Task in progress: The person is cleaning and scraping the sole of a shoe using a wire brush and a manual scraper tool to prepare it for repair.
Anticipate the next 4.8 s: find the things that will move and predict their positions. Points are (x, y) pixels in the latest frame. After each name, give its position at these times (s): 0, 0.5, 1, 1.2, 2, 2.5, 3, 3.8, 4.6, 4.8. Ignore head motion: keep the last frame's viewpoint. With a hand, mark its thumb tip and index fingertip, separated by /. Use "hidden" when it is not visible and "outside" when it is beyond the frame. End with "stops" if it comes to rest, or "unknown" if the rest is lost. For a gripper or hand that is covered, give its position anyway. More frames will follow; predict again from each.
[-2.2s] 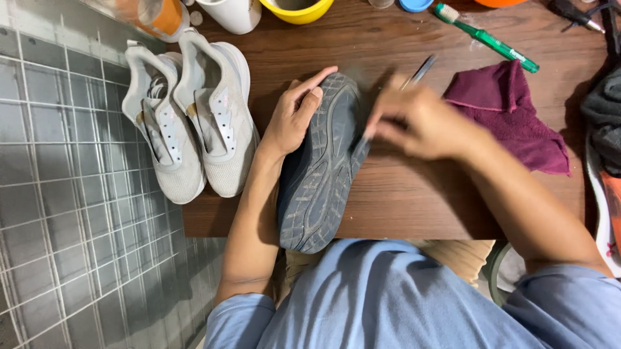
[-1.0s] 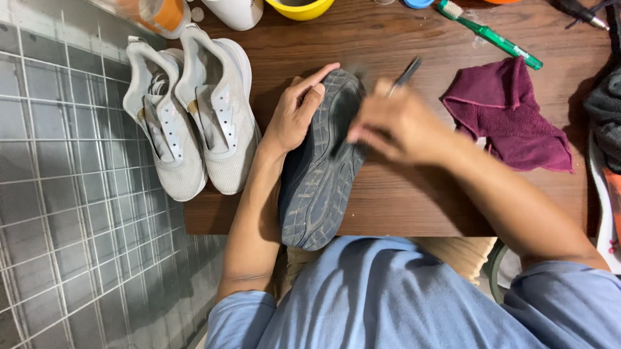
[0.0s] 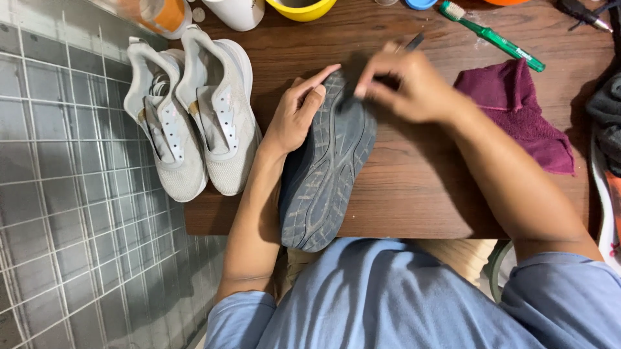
navy shoe with grey sole: (327, 162) (329, 161) (336, 167) (325, 200) (315, 169) (315, 170) (308, 188) (308, 191) stops
black wire brush: (380, 74) (413, 55) (501, 110) (497, 116) (499, 123) (484, 127) (447, 141) (360, 113) (360, 116) (371, 99)
left hand: (322, 88)/(337, 64) (323, 88)/(339, 66) (344, 99)/(339, 55) (373, 114)/(368, 65) (349, 95)/(344, 52) (315, 97)/(332, 64) (311, 112)/(327, 91) (313, 115)/(325, 98) stops
right hand: (357, 91)/(358, 94) (387, 63)/(397, 66) (494, 116)/(505, 111) (492, 124)/(502, 121) (488, 131)/(497, 124) (496, 135)/(488, 123) (447, 140)/(452, 141) (352, 151)/(348, 141) (352, 154)/(350, 141) (355, 130)/(359, 121)

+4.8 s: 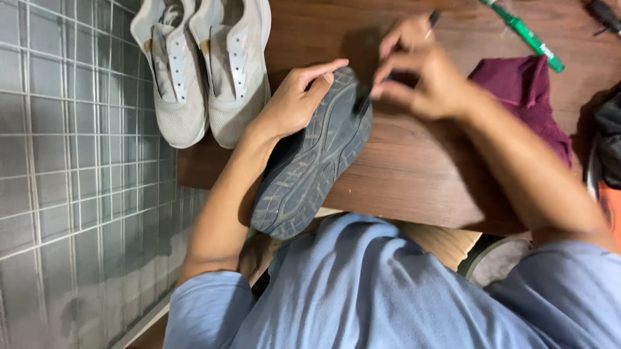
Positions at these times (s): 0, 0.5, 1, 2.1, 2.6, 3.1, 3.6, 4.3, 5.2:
black wire brush: (393, 66) (403, 85) (387, 112) (376, 124) (397, 105) (383, 105) (378, 89) (370, 72) (397, 71)
left hand: (332, 74)/(348, 61) (331, 74)/(346, 57) (329, 81)/(345, 61) (335, 75)/(347, 56) (335, 75)/(347, 55) (334, 76)/(346, 60) (333, 76)/(344, 60) (332, 77)/(345, 84) (334, 74)/(345, 59)
right hand: (371, 95)/(377, 88) (378, 112)/(385, 100) (362, 134)/(370, 129) (351, 148)/(356, 138) (373, 120)/(379, 119) (354, 127)/(361, 124) (353, 113)/(357, 117) (346, 100)/(350, 99) (366, 86)/(368, 93)

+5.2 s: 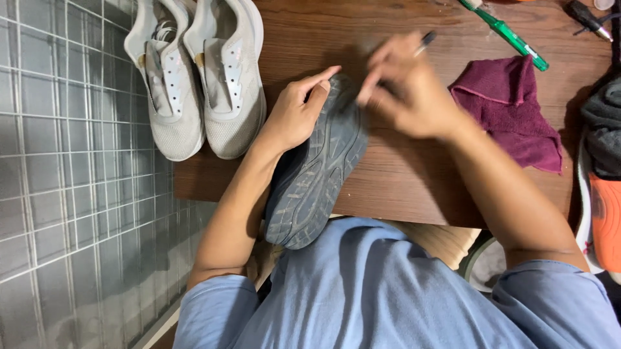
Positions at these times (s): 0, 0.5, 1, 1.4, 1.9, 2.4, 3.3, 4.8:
navy shoe with grey sole: (316, 164) (317, 163) (320, 162) (314, 164) (308, 158) (316, 139) (324, 128) (319, 126)
black wire brush: (390, 76) (388, 114) (429, 69) (380, 109) (374, 102) (408, 88) (408, 90) (399, 71)
left hand: (328, 81)/(338, 66) (329, 81)/(341, 65) (330, 83)/(343, 67) (328, 83)/(333, 62) (269, 290)/(235, 164) (305, 199)/(266, 166) (305, 180)/(283, 153) (297, 175)/(280, 145)
right hand: (360, 91)/(363, 98) (366, 137)/(369, 141) (399, 77)/(411, 73) (355, 127)/(358, 123) (347, 120)/(353, 120) (383, 97)/(390, 97) (384, 108)/(386, 111) (366, 113)/(372, 104)

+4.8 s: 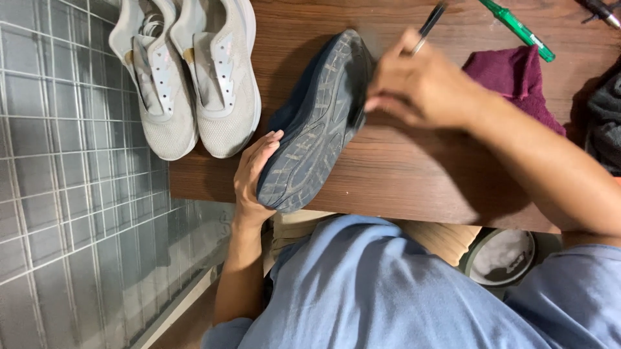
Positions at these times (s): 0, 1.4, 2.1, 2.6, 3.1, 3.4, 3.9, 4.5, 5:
black wire brush: (398, 65) (406, 66) (381, 98) (407, 63) (400, 82) (397, 86) (385, 105) (400, 94) (409, 84)
left hand: (293, 174)/(275, 144) (297, 176)/(283, 144) (292, 172)/(282, 148) (293, 172)/(279, 147) (299, 179)/(283, 144) stops
right hand: (364, 109)/(369, 100) (375, 101)/(383, 92) (353, 141)/(357, 130) (369, 105)/(376, 94) (367, 116)/(372, 109) (364, 120)/(374, 115) (351, 141)/(359, 137) (372, 121)/(374, 123) (384, 108)/(386, 105)

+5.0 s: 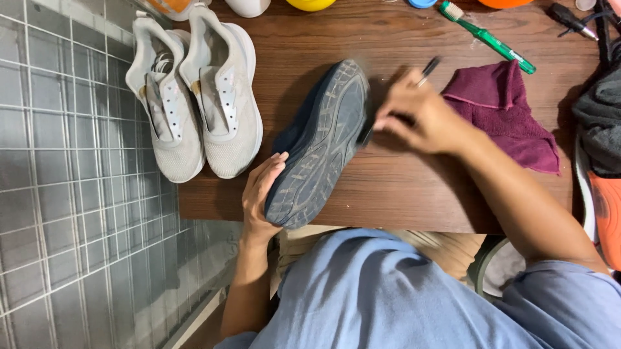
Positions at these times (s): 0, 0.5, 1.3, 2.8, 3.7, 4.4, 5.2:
navy shoe with grey sole: (318, 144) (317, 148) (317, 138) (315, 134) (313, 133) (311, 133) (295, 129)
black wire brush: (398, 102) (389, 118) (407, 82) (412, 78) (400, 74) (384, 79) (462, 98)
left hand: (303, 197)/(284, 162) (301, 195)/(281, 157) (307, 188)/(279, 148) (306, 185)/(275, 145) (306, 184)/(275, 144) (307, 186)/(276, 144) (284, 198)/(250, 155)
right hand: (377, 125)/(378, 122) (369, 139)/(368, 146) (384, 104)/(387, 105) (388, 98)/(390, 97) (371, 110)/(376, 105) (359, 118)/(366, 116) (478, 98)/(464, 97)

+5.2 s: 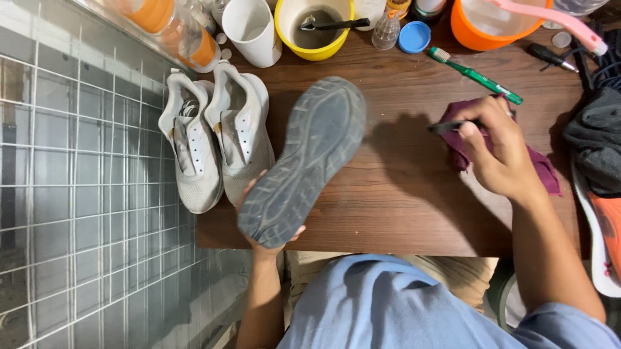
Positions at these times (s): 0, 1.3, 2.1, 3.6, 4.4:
navy shoe with grey sole: (304, 160) (380, 162) (340, 214) (319, 203) (316, 207)
black wire brush: (454, 127) (494, 209) (486, 176) (414, 110) (387, 128)
left hand: (295, 224)/(264, 184) (355, 289)/(310, 191) (292, 196)/(299, 168) (332, 144)/(311, 149) (335, 144)/(327, 138)
right hand: (467, 127)/(456, 126) (417, 181)/(415, 140) (444, 139)/(449, 152) (384, 121)/(396, 119) (371, 151)/(372, 150)

